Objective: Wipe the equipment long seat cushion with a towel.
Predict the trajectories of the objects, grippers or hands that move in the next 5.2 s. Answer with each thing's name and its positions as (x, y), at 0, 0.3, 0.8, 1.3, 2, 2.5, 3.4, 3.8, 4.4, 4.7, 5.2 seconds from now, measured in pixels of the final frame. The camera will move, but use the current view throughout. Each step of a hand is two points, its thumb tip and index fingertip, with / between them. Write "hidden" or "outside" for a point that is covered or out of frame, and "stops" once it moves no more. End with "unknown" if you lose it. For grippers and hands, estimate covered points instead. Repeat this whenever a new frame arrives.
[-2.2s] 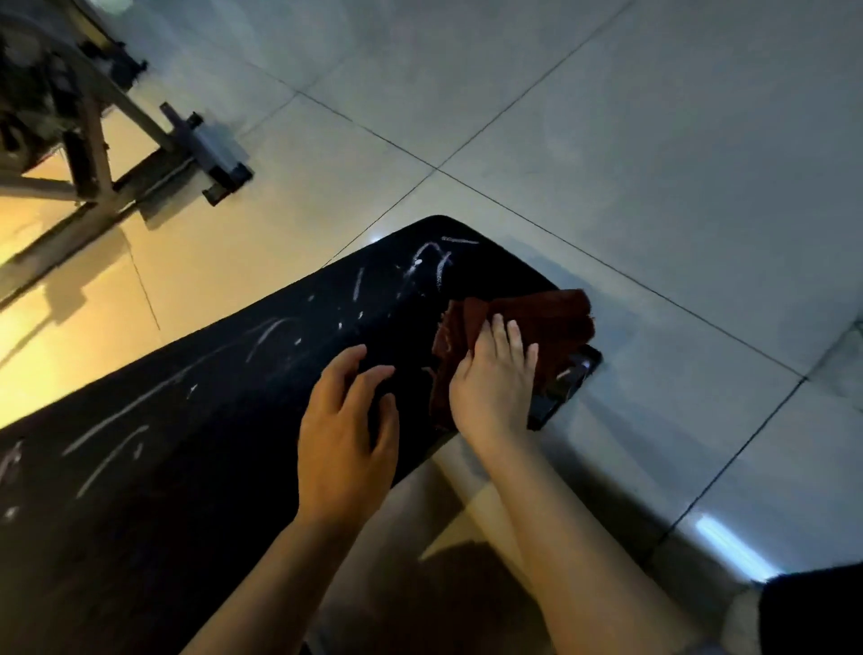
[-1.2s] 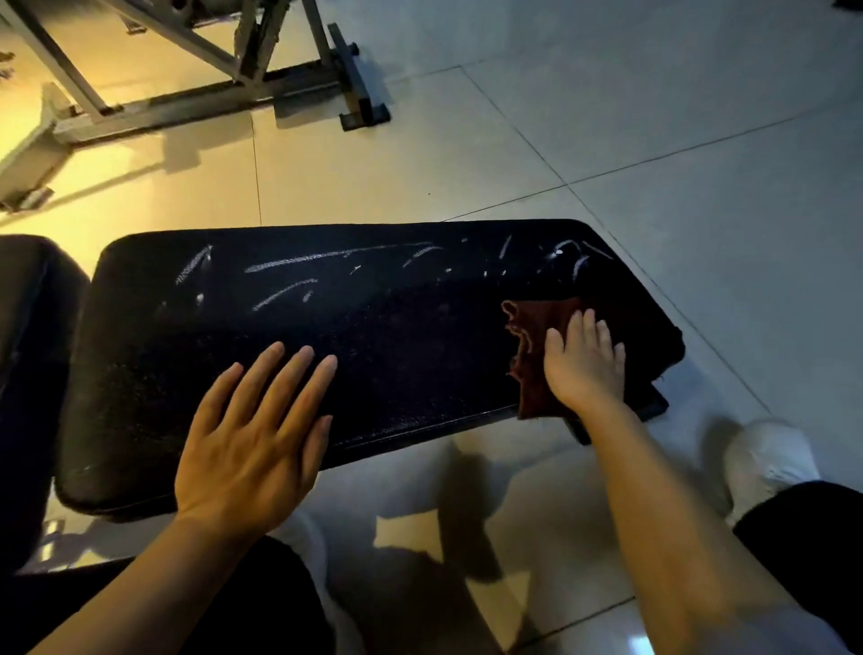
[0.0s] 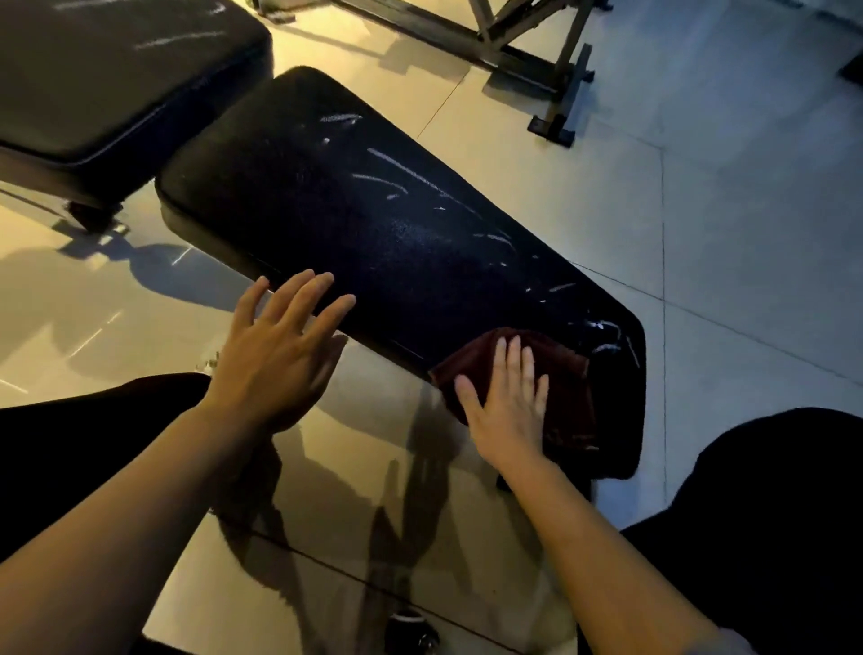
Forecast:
dark red towel: (519, 389) (484, 357) (494, 373) (574, 400) (569, 394) (608, 450) (615, 438) (592, 400) (615, 444) (577, 391) (616, 440)
left hand: (343, 337)/(341, 301) (363, 352)/(358, 307) (387, 344)/(381, 301) (473, 348)/(460, 319) (538, 430)/(512, 398) (569, 412)/(540, 374) (521, 403)/(485, 369) (546, 405)/(508, 365) (563, 408)/(525, 368) (558, 405)/(517, 367) (594, 420)/(540, 381)
right hand: (461, 373)/(503, 335) (429, 359)/(453, 310) (442, 363)/(473, 320) (551, 398)/(576, 370) (523, 443)/(543, 373) (588, 502)/(605, 426) (580, 475)/(601, 412) (532, 427)/(542, 369) (584, 484)/(608, 416) (534, 423)/(532, 358) (602, 474)/(600, 418)

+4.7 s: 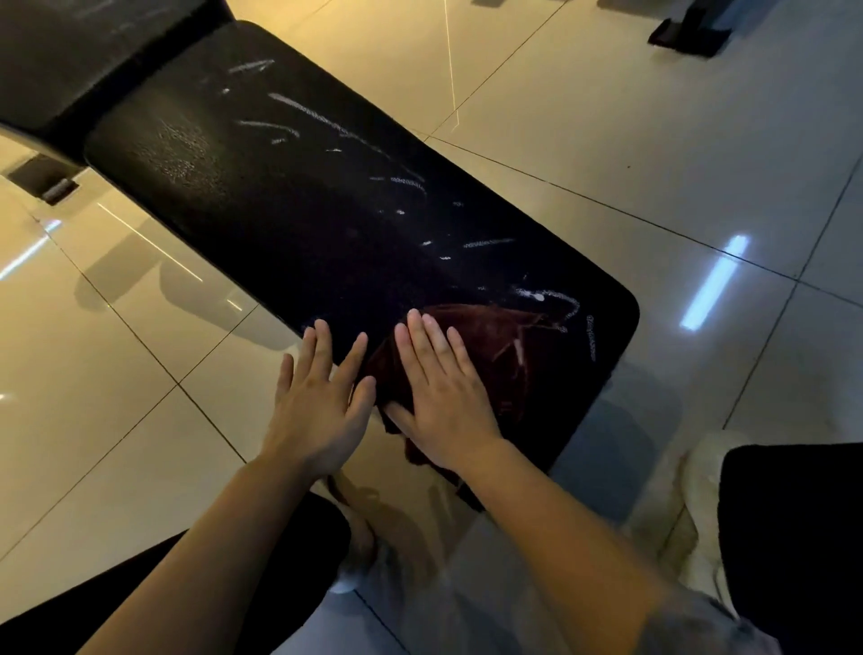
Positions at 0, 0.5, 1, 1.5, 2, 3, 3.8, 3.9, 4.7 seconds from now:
dark red towel: (465, 371) (519, 445) (425, 342) (382, 326) (281, 208) (422, 434) (502, 401) (527, 408) (478, 401)
left hand: (369, 374)/(357, 326) (401, 400)/(391, 348) (290, 375)/(293, 358) (238, 253)/(249, 215) (213, 186)/(234, 167) (301, 346)/(348, 316) (381, 319)/(407, 285) (413, 340)/(432, 300) (412, 353)/(411, 349)
right hand: (384, 394)/(409, 322) (481, 478)/(505, 412) (336, 379)/(352, 293) (317, 361)/(374, 319) (193, 248)/(253, 181) (321, 404)/(386, 375) (480, 375)/(531, 369) (449, 372)/(490, 356) (561, 340)/(565, 340)

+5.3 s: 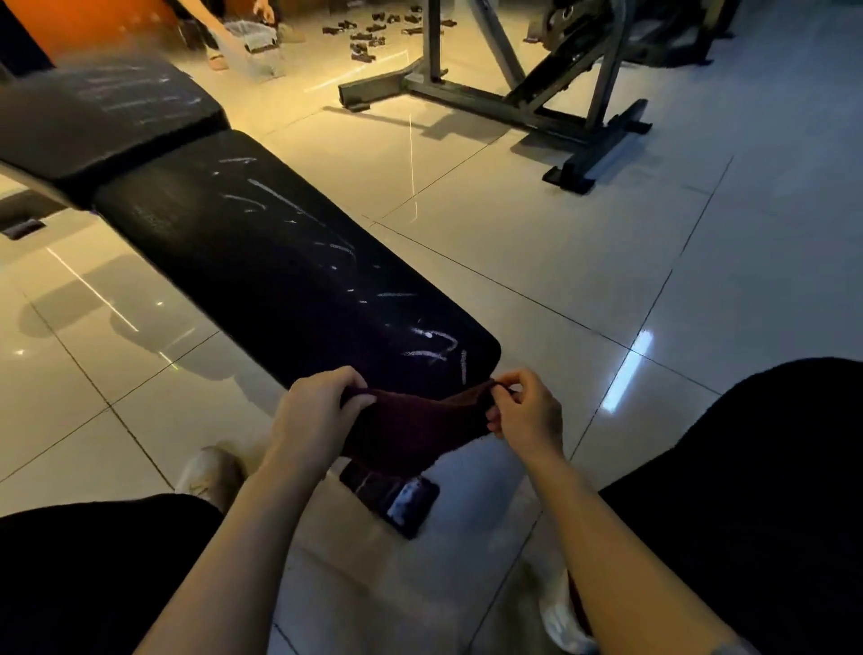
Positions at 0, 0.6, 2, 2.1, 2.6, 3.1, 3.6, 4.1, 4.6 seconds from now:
dark red towel: (418, 427) (469, 456) (499, 345) (500, 342) (456, 365) (449, 362) (469, 379) (442, 348) (437, 347)
left hand: (370, 391)/(368, 393) (412, 454)/(406, 450) (499, 417)/(496, 406) (507, 413)/(503, 403) (417, 426)/(412, 426) (380, 385)/(349, 369) stops
right hand: (497, 383)/(495, 387) (534, 381)/(530, 377) (507, 284)/(496, 277) (491, 281)/(479, 275) (447, 364)/(430, 335) (434, 358)/(427, 320) (452, 389)/(446, 358) (416, 356)/(408, 321) (406, 341)/(395, 312)

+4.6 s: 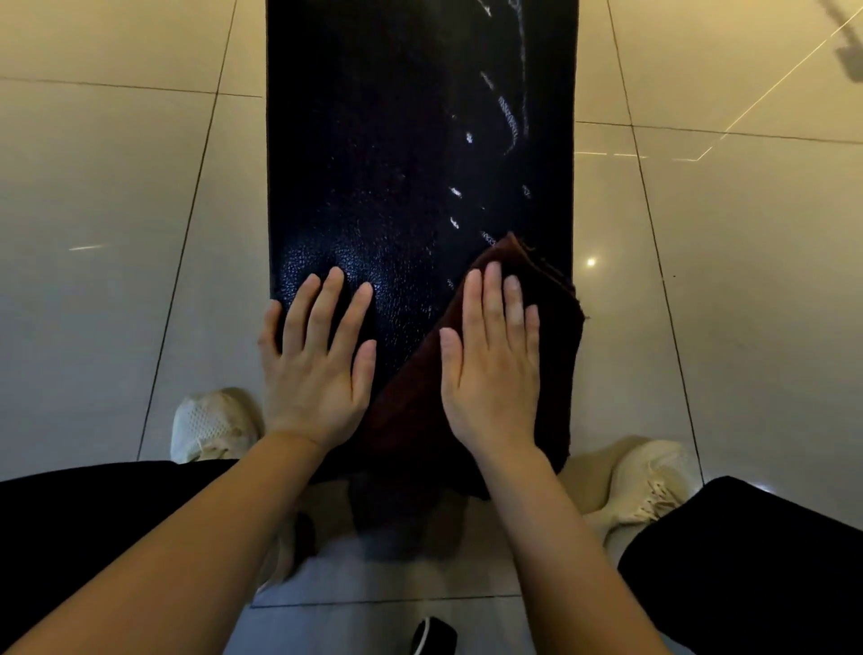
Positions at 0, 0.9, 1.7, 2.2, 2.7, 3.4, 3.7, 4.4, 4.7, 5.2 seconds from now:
dark red towel: (479, 371) (481, 384) (479, 423) (471, 400) (463, 368) (475, 310) (486, 409) (489, 367) (483, 298) (477, 271)
left hand: (365, 336)/(356, 280) (367, 335)/(355, 278) (366, 335)/(355, 281) (365, 337)/(356, 280) (349, 311)/(343, 270) (358, 247)/(348, 196) stops
right hand: (451, 325)/(483, 274) (429, 359)/(458, 308) (471, 437)/(496, 385) (435, 396)/(480, 340) (410, 307)/(444, 249) (455, 238)/(489, 184) (458, 374)/(490, 328) (453, 346)/(489, 294) (439, 277)/(466, 221) (430, 241)/(450, 184)

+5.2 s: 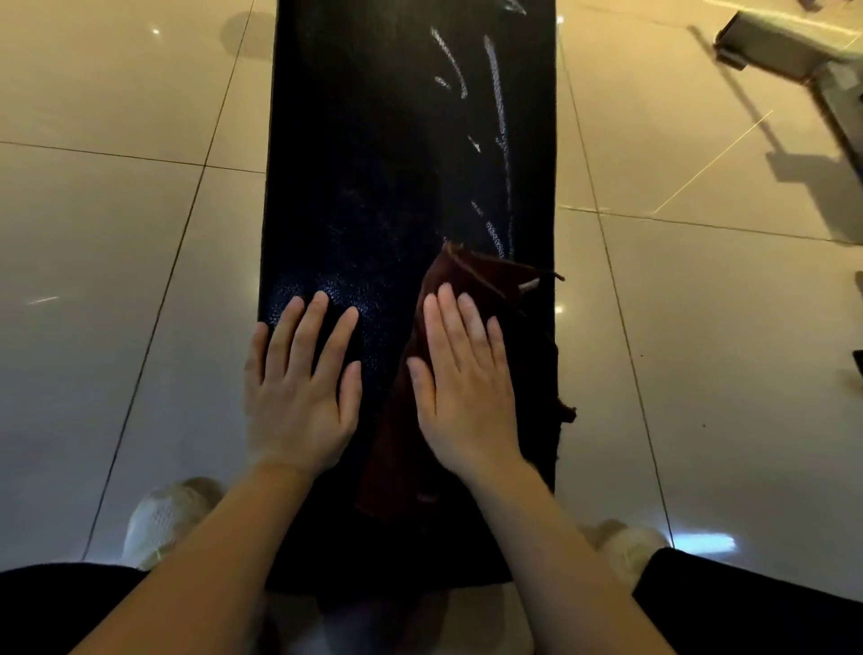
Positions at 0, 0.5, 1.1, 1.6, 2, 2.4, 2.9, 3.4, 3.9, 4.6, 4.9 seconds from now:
dark red towel: (465, 385) (464, 378) (479, 419) (475, 423) (478, 426) (468, 357) (457, 361) (480, 422) (480, 477) (480, 417) (478, 409)
right hand: (420, 355)/(440, 299) (424, 336)/(448, 281) (479, 409)/(508, 356) (476, 411)/(502, 356) (473, 426)/(492, 371) (434, 335)/(436, 282) (419, 330)/(428, 276) (458, 377)/(488, 325) (449, 464)/(480, 406) (450, 358)/(472, 302) (442, 355)/(471, 296)

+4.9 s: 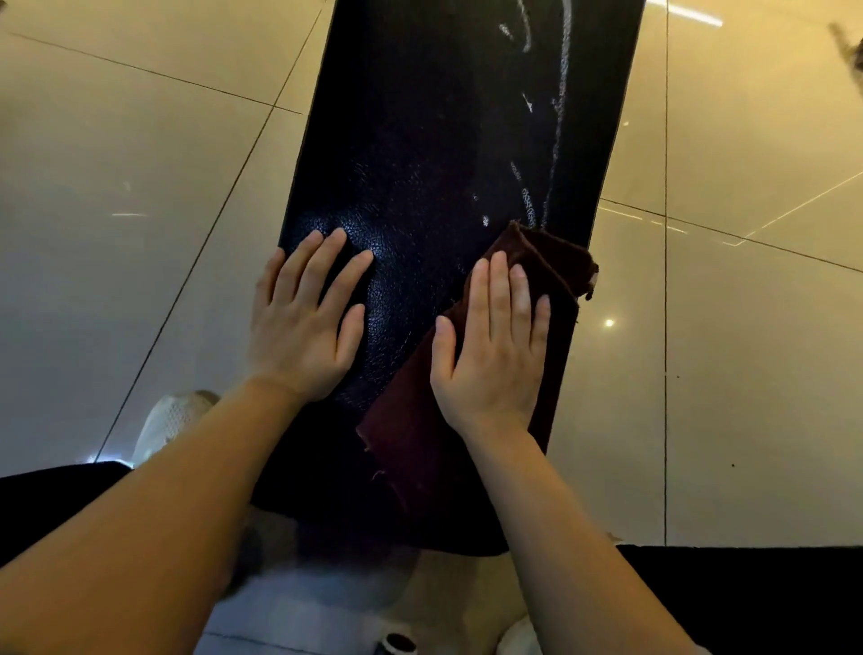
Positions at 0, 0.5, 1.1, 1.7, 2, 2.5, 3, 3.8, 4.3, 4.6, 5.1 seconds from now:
dark red towel: (475, 378) (463, 470) (490, 524) (496, 488) (474, 469) (490, 374) (470, 465) (525, 392) (562, 450) (622, 496) (675, 546)
left hand: (357, 301)/(358, 248) (335, 460)/(321, 419) (439, 649)/(432, 602) (401, 556)/(376, 520) (300, 545)/(279, 516) (320, 522)/(295, 467) (343, 487)/(327, 440) (465, 407)/(441, 397) (523, 495)/(527, 500) (550, 547)/(557, 556) (580, 597)/(597, 614)
right hand: (449, 316)/(491, 262) (436, 450)/(455, 386) (499, 548)/(465, 518) (514, 506)/(484, 467) (424, 523)/(382, 495) (456, 313)/(504, 238) (413, 522)/(412, 448) (545, 352)/(533, 303) (589, 340)/(593, 329) (683, 366)/(697, 365) (766, 411)/(737, 410)

